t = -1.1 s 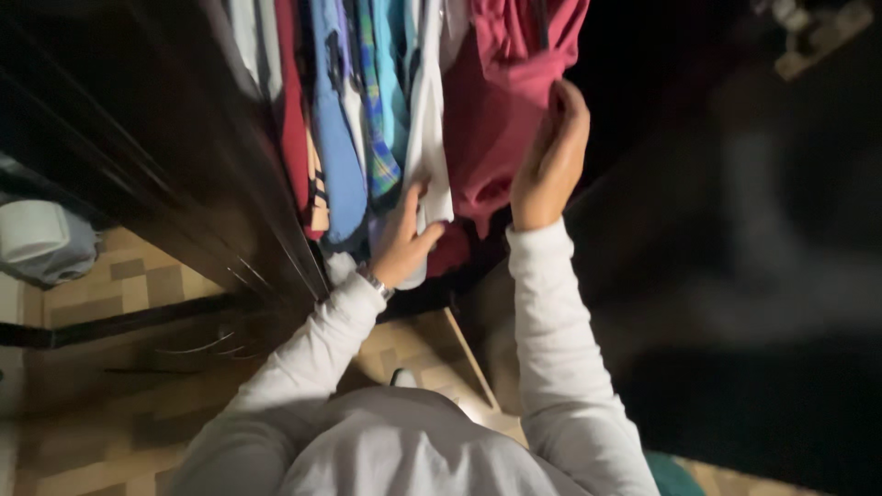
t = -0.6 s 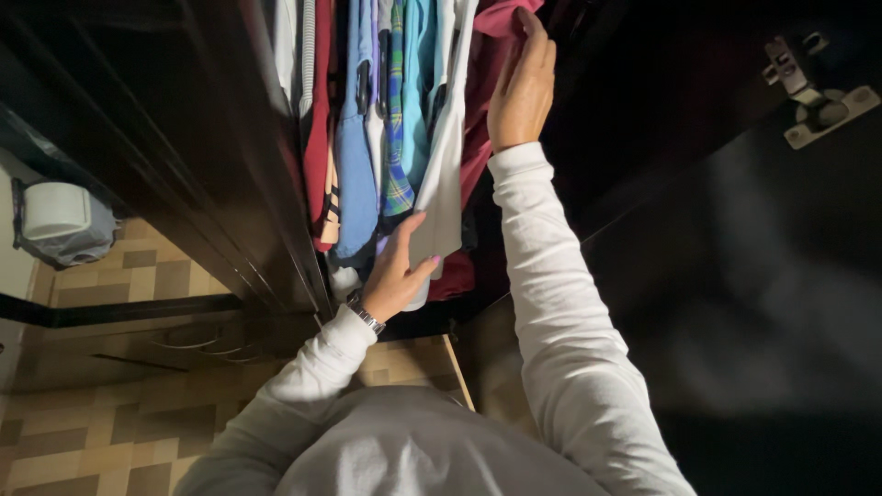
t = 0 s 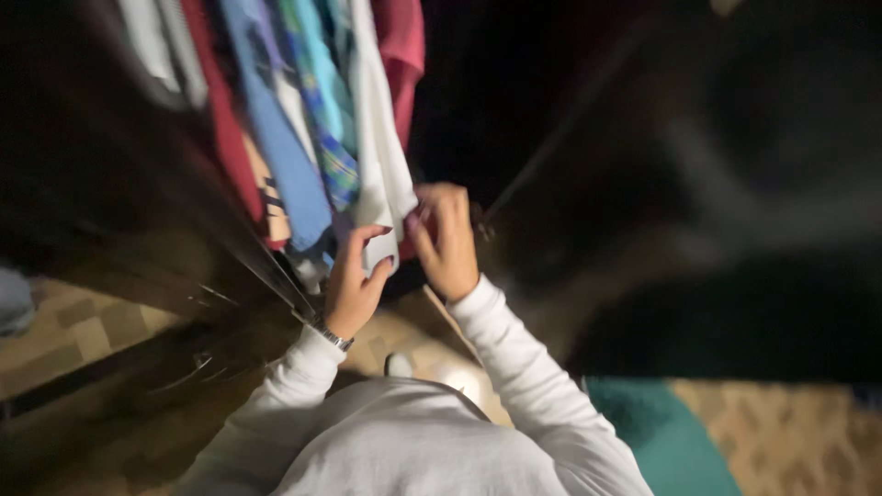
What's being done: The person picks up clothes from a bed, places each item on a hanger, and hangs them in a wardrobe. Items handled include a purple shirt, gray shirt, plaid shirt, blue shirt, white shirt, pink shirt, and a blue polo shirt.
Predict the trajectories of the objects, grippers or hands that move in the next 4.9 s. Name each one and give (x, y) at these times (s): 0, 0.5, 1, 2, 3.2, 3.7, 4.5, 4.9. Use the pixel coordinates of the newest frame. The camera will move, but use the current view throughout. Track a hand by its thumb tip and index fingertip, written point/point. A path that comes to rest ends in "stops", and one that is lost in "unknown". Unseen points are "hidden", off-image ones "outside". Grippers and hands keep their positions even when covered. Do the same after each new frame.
left hand: (390, 257)/(382, 229) (529, 394)/(540, 389) outside outside (592, 480)/(587, 463) outside outside outside
right hand: (416, 220)/(419, 190) (516, 395)/(520, 377) outside outside outside outside outside outside

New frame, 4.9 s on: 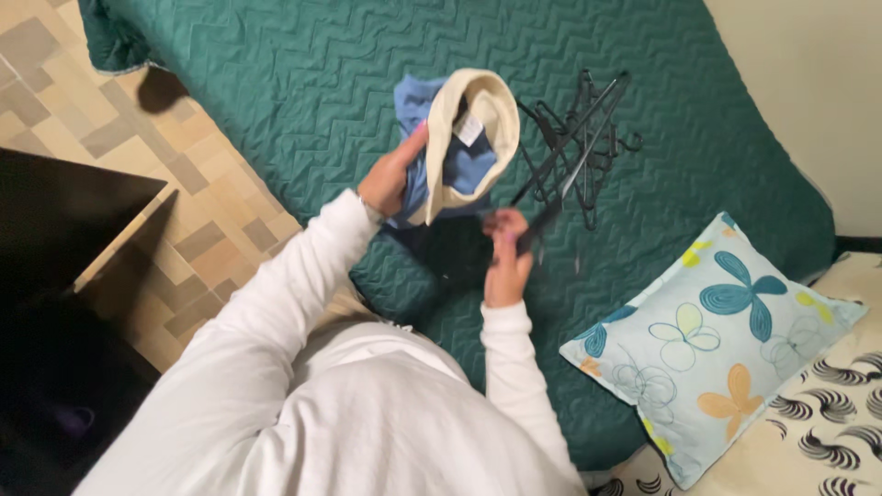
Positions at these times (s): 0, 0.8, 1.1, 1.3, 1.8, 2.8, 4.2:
blue polo shirt with cream collar: (448, 152) (436, 254) (423, 256) (424, 273) (418, 297) (443, 309) (450, 153)
black plastic hanger: (549, 200) (559, 165) (544, 159) (553, 163) (508, 153) (542, 169) (494, 142)
left hand: (421, 131)/(451, 135) (432, 200)/(421, 164) (392, 168)/(403, 164) (417, 190)/(415, 163) (446, 224)/(446, 223) (463, 250)/(455, 228) (504, 181)/(511, 170)
right hand: (503, 231)/(501, 225) (516, 219)/(519, 197) (527, 217)/(522, 199) (538, 217)/(530, 200) (512, 226)/(507, 212) (524, 214)/(521, 200) (483, 198)/(477, 172)

